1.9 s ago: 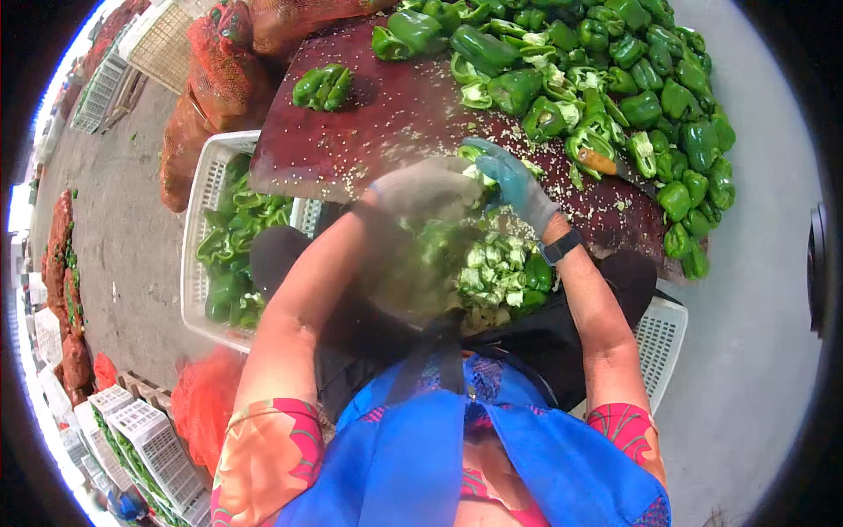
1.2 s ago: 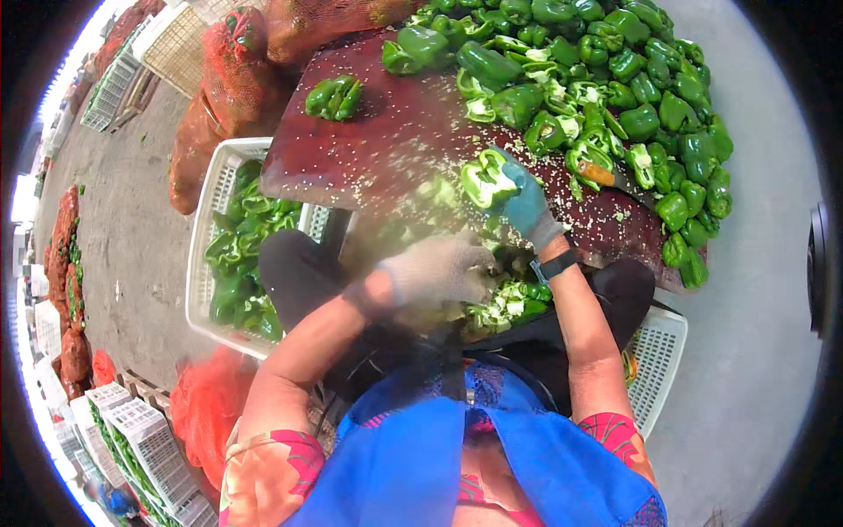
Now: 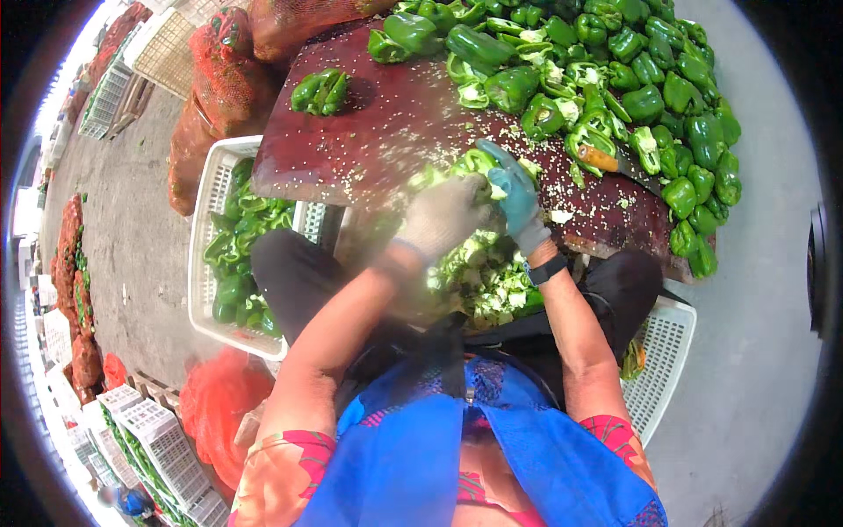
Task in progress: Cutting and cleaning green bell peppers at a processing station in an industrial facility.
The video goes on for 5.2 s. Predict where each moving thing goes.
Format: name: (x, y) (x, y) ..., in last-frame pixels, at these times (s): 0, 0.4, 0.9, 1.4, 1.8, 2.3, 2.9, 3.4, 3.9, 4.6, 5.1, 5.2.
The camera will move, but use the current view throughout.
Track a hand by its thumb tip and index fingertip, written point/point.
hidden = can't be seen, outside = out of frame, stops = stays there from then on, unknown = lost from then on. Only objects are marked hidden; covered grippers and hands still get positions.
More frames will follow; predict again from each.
green bell pepper half: (479, 171) (488, 166) (572, 124) (572, 130) (552, 157) (578, 178) (516, 178) (196, 239) hidden hidden hidden hidden
long green bell pepper half: (412, 32) (412, 32) (412, 32) (412, 32) (412, 32) (412, 32) (412, 32) (412, 32) (402, 32) (475, 132) (508, 152) (502, 152)
left hand: (484, 208)/(476, 195) (490, 194)/(480, 193) (415, 155)/(411, 133) (474, 169)/(468, 150) (514, 169)/(499, 167) (512, 209)/(518, 205) (524, 200)/(529, 167) (192, 246)/(185, 228) (400, 48)/(395, 41) (486, 148)/(475, 129) (522, 180)/(506, 170) (516, 183)/(507, 173)
right hand: (496, 168)/(483, 143) (500, 168)/(487, 144) (553, 148)/(560, 85) (586, 149)/(593, 90) (575, 175)/(581, 105) (583, 202)/(603, 159) (536, 194)/(539, 138) (540, 141)/(514, 129) (551, 141)/(527, 137) (517, 150)/(516, 129) (504, 169)/(511, 128) (498, 169)/(505, 125)

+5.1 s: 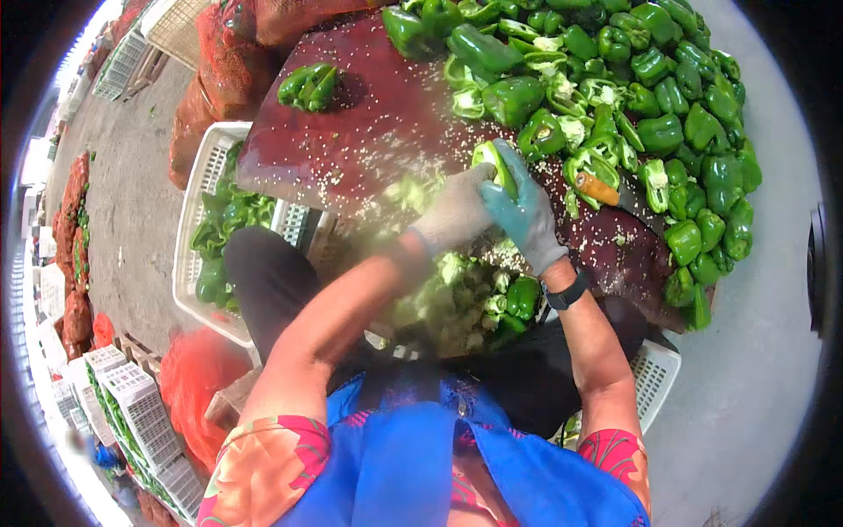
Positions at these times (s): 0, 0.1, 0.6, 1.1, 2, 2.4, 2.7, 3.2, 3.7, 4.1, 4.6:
long green bell pepper half: (495, 167) (487, 167) (491, 170) (483, 177) (491, 178) (530, 158) (500, 174) (479, 117) (509, 97) (458, 119) (188, 214)
left hand: (504, 201)/(490, 187) (496, 205)/(490, 191) (498, 222)/(511, 196) (492, 220)/(486, 197) (471, 222)/(482, 212) (440, 190)/(440, 116) (497, 199)/(518, 96) (430, 139)/(432, 107) (439, 104)/(443, 56) (436, 145)/(438, 117) (185, 237)/(180, 220)
right hand: (485, 188)/(501, 142) (477, 187)/(492, 139) (509, 177)/(496, 147) (502, 202)/(479, 159) (510, 210)/(499, 160) (558, 199)/(551, 133) (573, 194)/(531, 155) (603, 138)/(585, 111) (596, 97)/(584, 75) (582, 119)/(565, 101) (550, 156)/(527, 143)

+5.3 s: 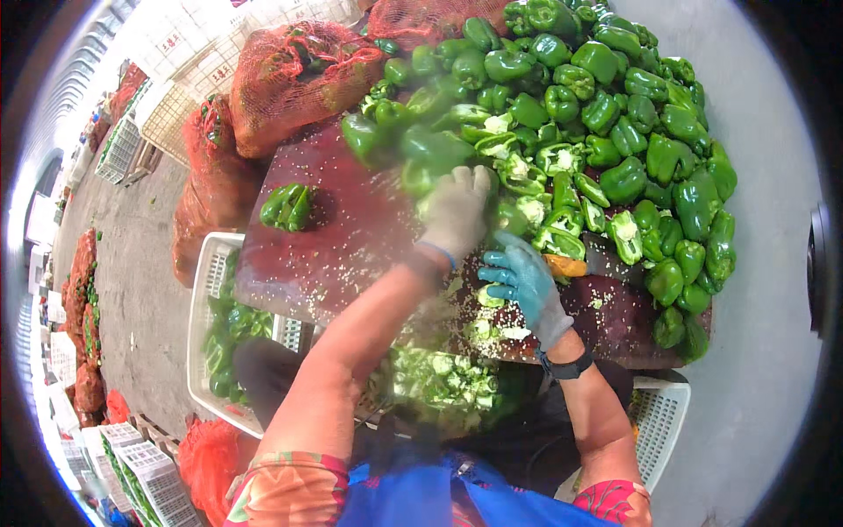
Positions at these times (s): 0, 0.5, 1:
cut green bell pepper: (477, 191) (474, 239) (457, 254)
left hand: (475, 216)/(477, 173) (483, 272)/(453, 220) (462, 260)/(458, 232)
right hand: (512, 247)/(497, 240) (495, 239)/(488, 227) (532, 226)/(506, 217)

